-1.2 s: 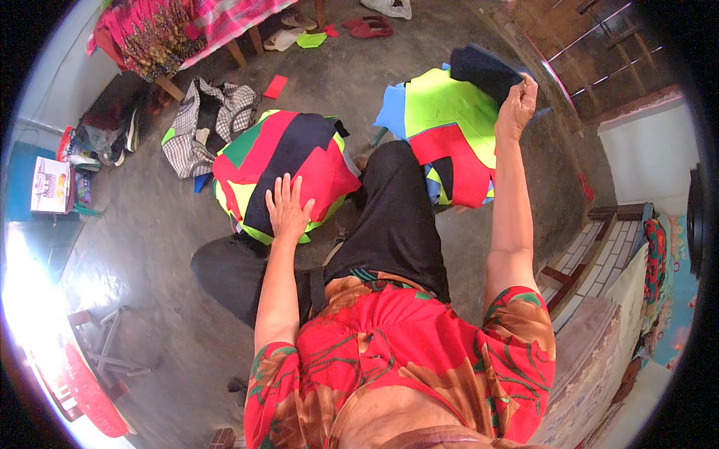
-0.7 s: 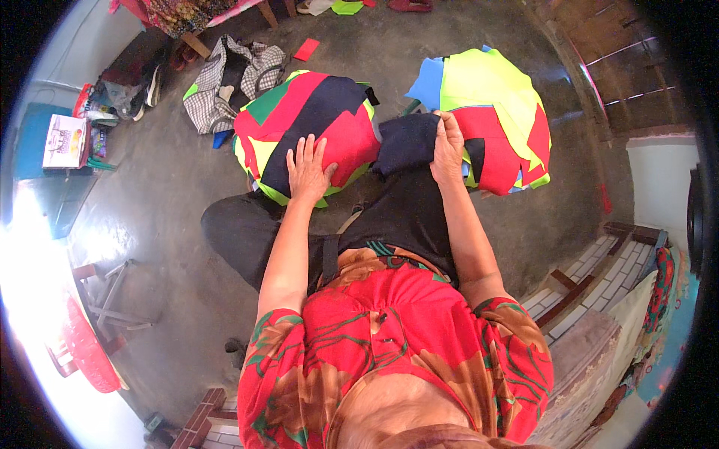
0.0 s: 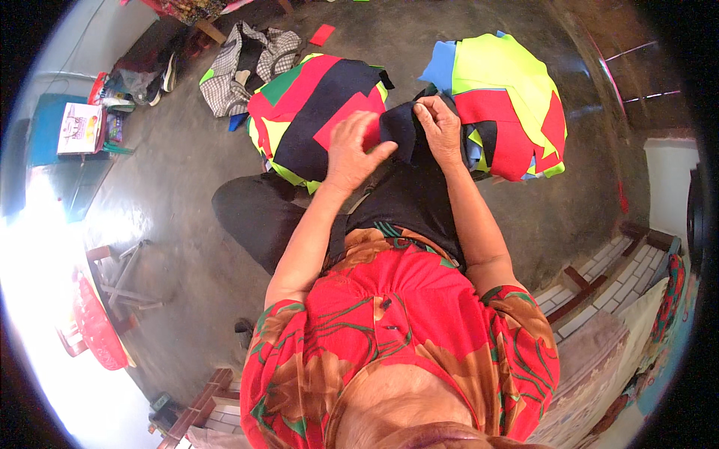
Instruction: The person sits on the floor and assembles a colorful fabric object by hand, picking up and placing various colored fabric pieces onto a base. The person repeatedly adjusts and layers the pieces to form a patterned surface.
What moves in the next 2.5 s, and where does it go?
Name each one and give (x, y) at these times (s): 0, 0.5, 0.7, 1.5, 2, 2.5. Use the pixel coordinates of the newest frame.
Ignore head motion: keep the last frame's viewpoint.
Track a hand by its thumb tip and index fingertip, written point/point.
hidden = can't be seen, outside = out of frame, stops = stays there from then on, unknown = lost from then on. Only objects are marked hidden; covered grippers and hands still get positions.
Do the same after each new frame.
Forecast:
dark navy fabric piece: (402, 130) (396, 128) (382, 126) (371, 141) (400, 136) (402, 135)
left hand: (391, 147)/(371, 116) (380, 142)/(375, 135) (359, 138)/(355, 129) (335, 131)/(332, 123) (390, 155)/(378, 139) (394, 157)/(384, 145)

